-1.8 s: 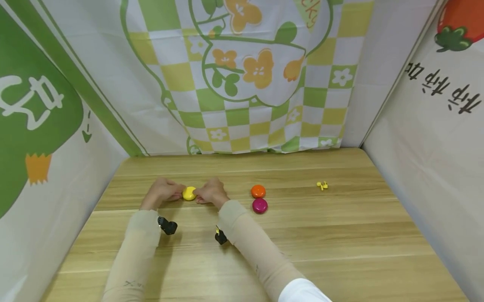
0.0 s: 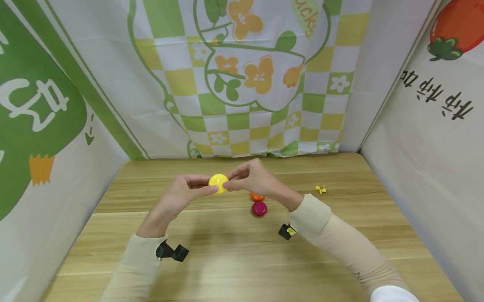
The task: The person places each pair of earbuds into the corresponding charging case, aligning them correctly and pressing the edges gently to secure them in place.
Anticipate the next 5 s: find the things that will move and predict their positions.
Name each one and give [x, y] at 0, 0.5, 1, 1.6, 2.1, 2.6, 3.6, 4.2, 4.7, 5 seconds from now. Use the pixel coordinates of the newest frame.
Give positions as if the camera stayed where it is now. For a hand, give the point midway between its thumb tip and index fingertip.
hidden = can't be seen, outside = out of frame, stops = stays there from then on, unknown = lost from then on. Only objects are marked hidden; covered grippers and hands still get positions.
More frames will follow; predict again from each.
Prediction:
yellow round charging case: [219, 183] [253, 198] [268, 215] [269, 220] stops
left hand: [213, 184] [246, 198] [260, 215] [260, 220] stops
right hand: [219, 184] [252, 198] [267, 215] [267, 217] [267, 217] [270, 212] [303, 182] [308, 180] [311, 183] [310, 184]

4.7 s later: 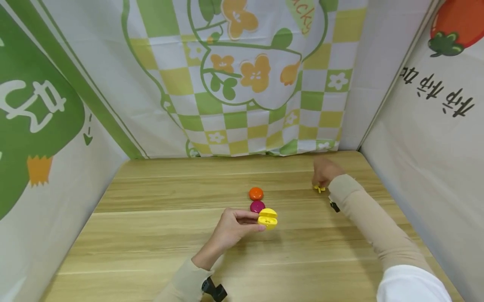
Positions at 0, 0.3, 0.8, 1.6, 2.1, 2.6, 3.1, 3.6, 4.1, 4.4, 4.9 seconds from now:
yellow earbud: [318, 189] [318, 190] [314, 187] [311, 170] [301, 180] [287, 197] [269, 208] [267, 212] stops
right hand: [310, 182] [309, 183] [306, 182] [300, 166] [289, 175] [274, 191] [261, 205] [259, 208] [258, 210] [261, 207] [293, 183]

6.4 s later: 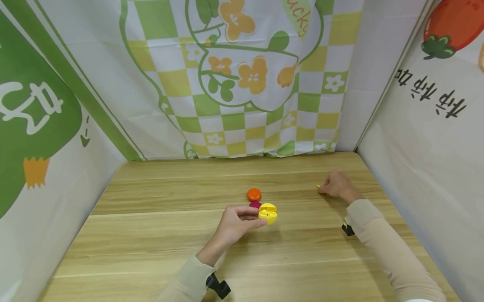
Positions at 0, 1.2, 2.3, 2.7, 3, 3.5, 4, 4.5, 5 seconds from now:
yellow earbud: [319, 187] [315, 172] [287, 199] [282, 204] [277, 207] [274, 209] [274, 210] [274, 214] [274, 214]
right hand: [313, 191] [309, 173] [282, 198] [278, 205] [273, 208] [270, 210] [270, 209] [267, 207] [264, 207]

